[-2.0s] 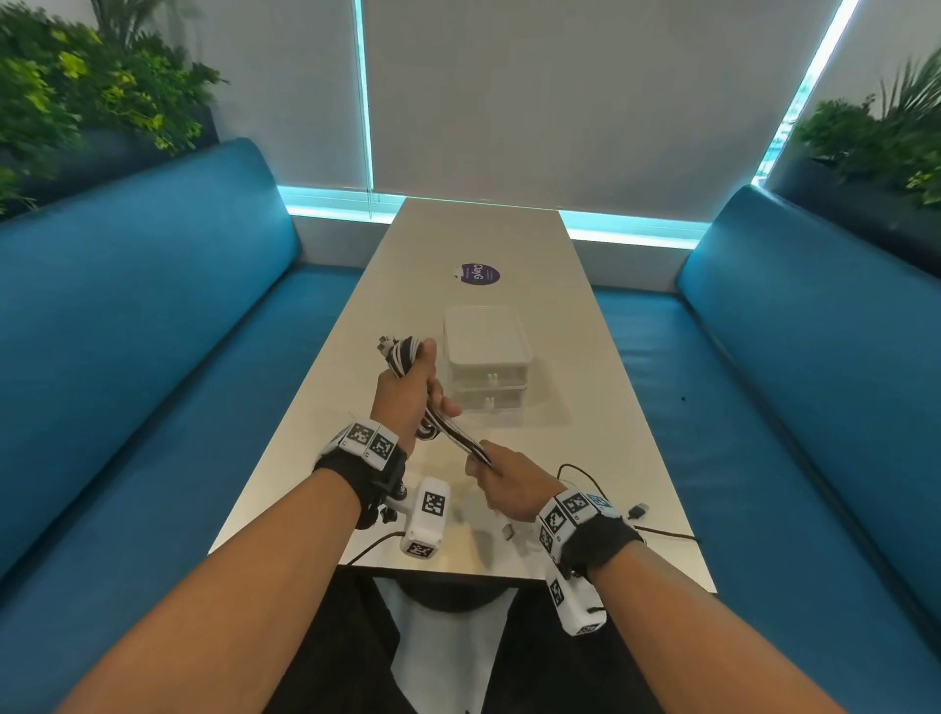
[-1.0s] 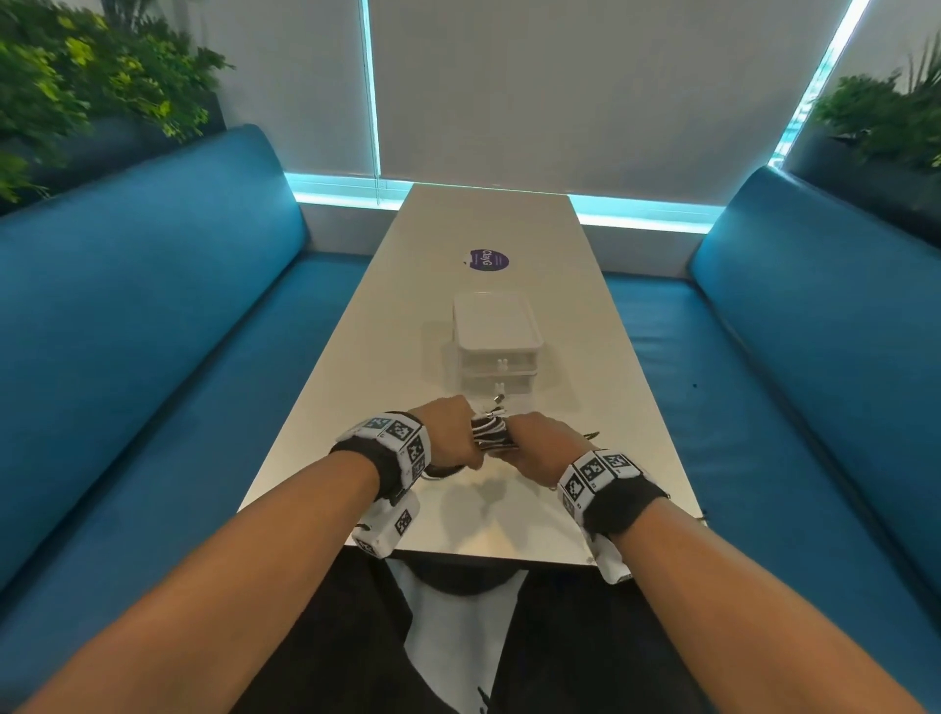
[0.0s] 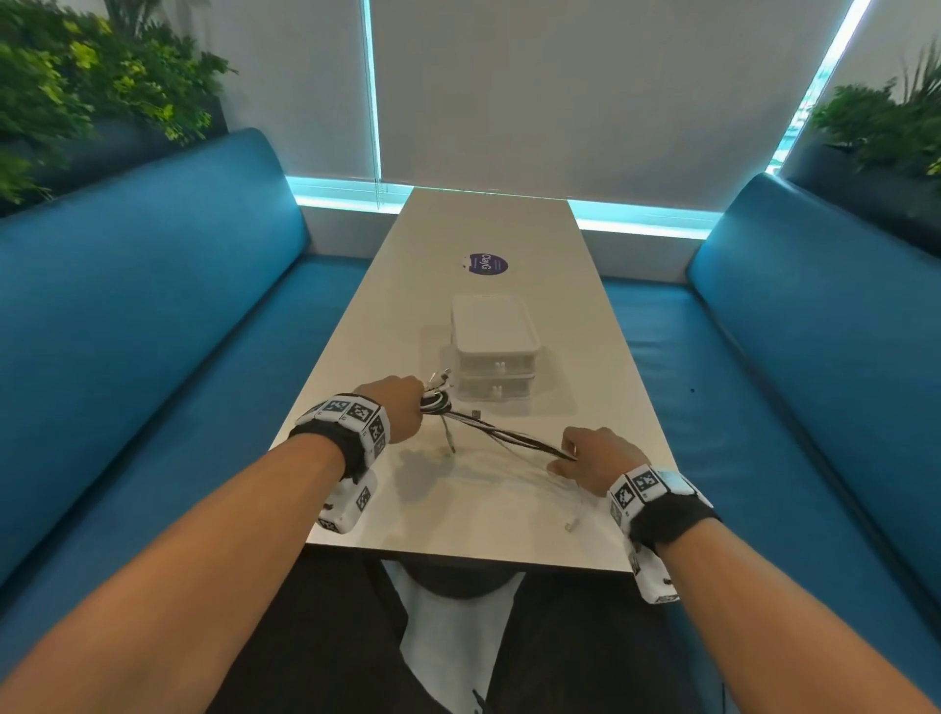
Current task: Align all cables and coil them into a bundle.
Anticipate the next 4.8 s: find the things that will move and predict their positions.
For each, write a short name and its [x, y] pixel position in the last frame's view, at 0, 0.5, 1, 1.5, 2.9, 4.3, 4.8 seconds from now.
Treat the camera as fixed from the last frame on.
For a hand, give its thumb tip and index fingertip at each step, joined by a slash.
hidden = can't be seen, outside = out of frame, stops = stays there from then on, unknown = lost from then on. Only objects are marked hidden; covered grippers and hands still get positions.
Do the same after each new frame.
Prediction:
bundle of black and white cables: [448, 411] [459, 407] [465, 392] [466, 388] [476, 386] [447, 369] [475, 406]
left hand: [415, 407]/[410, 409] [439, 406]/[422, 399] [457, 403]/[449, 405] [492, 399]/[475, 412] [504, 395]/[495, 400] [482, 358]/[472, 379] [495, 440]/[469, 428]
right hand: [550, 464]/[572, 459] [538, 469]/[570, 432] [481, 417]/[475, 419] [494, 402]/[490, 399] [483, 409]/[471, 396] [465, 438]/[467, 443] [470, 461]/[485, 456]

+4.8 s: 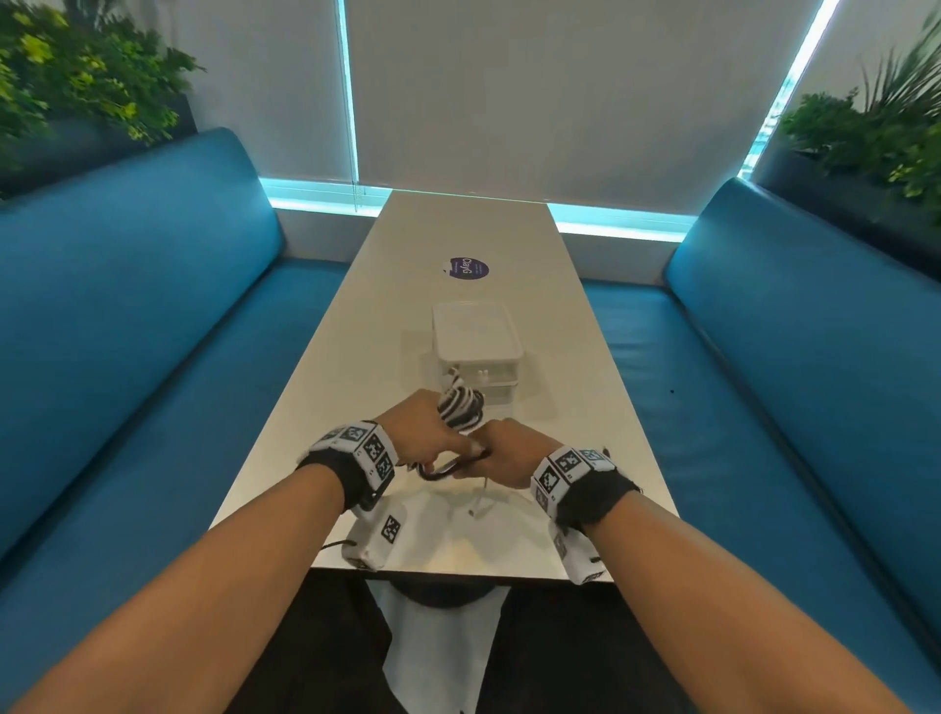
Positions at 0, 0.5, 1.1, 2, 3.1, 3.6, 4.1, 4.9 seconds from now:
bundle of black and white cables: [459, 417] [472, 430] [461, 419] [448, 396] [433, 383] [477, 440] [485, 470] [480, 461]
left hand: [479, 451]/[452, 440] [469, 472]/[470, 453] [466, 456]/[464, 454] [475, 405]/[469, 409] [461, 392]/[453, 408] [469, 474]/[464, 463] [461, 472]/[464, 457] [458, 446]/[462, 439]
right hand: [454, 473]/[469, 467] [461, 471]/[464, 455] [478, 434]/[471, 427] [478, 421]/[464, 433] [492, 456]/[492, 476] [489, 460]/[505, 460] [517, 465]/[509, 442] [478, 492]/[480, 479]

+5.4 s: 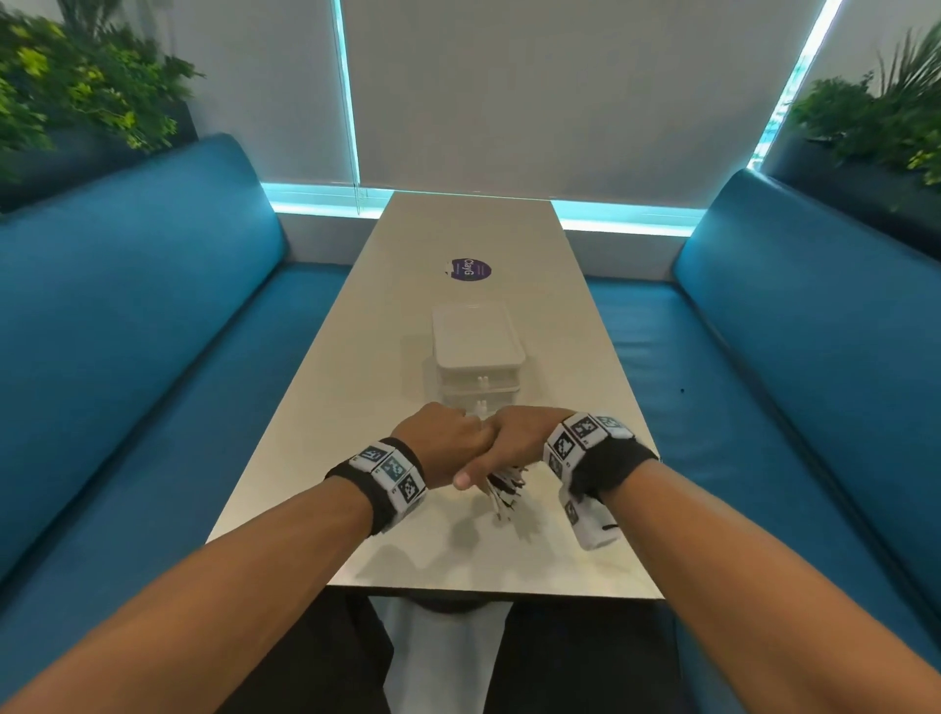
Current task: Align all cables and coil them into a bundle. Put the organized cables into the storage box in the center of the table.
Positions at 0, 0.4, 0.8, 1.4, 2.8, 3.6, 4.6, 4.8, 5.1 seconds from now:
bundle of black and white cables: [501, 486] [486, 491] [488, 466] [491, 431] [493, 379] [493, 377] [476, 447] [471, 435] [472, 426]
clear plastic drawer: [479, 402] [479, 402] [479, 402] [479, 402] [489, 430] [482, 439] stops
left hand: [470, 455]/[478, 431] [440, 444]/[450, 441] [444, 428]/[452, 428] [471, 446]/[488, 419] [463, 447]/[429, 473] [455, 432]/[462, 359] [479, 427]/[460, 363] [478, 419]/[459, 366] [469, 437]/[457, 365]
right hand: [451, 481]/[472, 468] [459, 497]/[477, 487] [476, 451]/[474, 450] [508, 435]/[504, 428] [507, 393]/[504, 383] [510, 394]/[506, 381] [507, 438]/[507, 441] [497, 420]/[499, 422] [487, 428]/[495, 420]

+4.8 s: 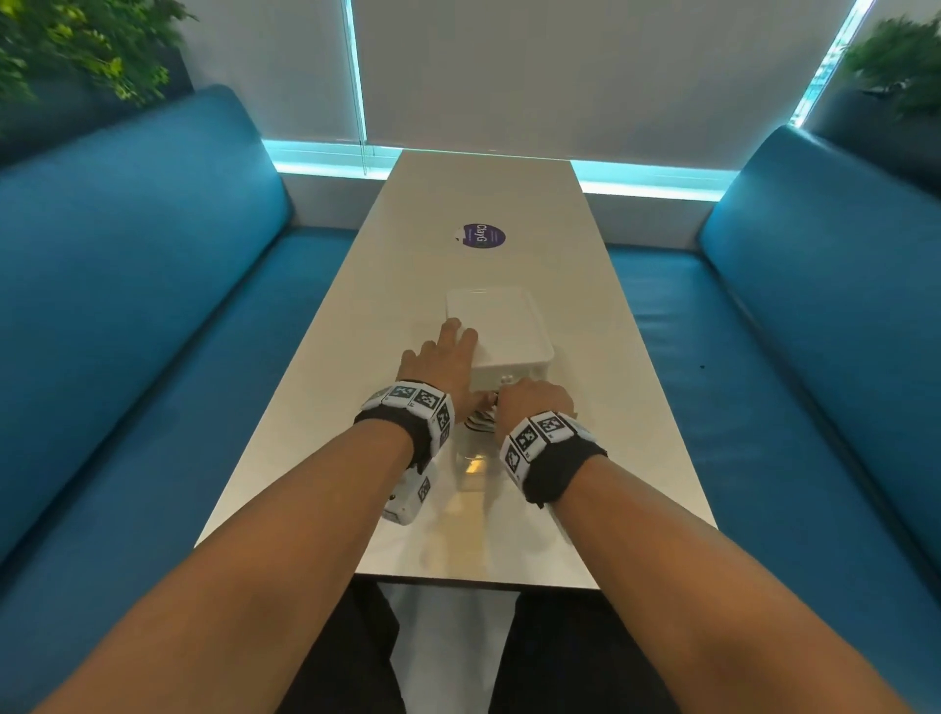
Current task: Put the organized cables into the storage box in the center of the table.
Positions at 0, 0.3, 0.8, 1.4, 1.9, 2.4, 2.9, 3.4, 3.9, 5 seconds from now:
bundle of black and white cables: [482, 417] [483, 407] [479, 408] [489, 407] [493, 408] [502, 410] [500, 413] [505, 422] [502, 424] [499, 410]
clear plastic drawer: [478, 450] [478, 450] [478, 450] [478, 450] [478, 450] [478, 450] [478, 450] [478, 450] [501, 443] [504, 426]
left hand: [491, 400]/[470, 342] [481, 418]/[468, 341] [475, 429]/[470, 339] [456, 389]/[462, 339] [464, 397]/[463, 321] [467, 396]/[464, 335] [467, 393]/[480, 328] [468, 394]/[492, 330] [467, 397]/[490, 333] [462, 396]/[485, 337]
right hand: [510, 401]/[513, 403] [500, 410]/[509, 401] [481, 419]/[493, 406] [515, 411]/[528, 384] [523, 404]/[531, 380] [523, 396]/[528, 413] [510, 406]/[545, 414] [520, 408]/[544, 428] [506, 407]/[533, 442] [525, 400]/[552, 398]

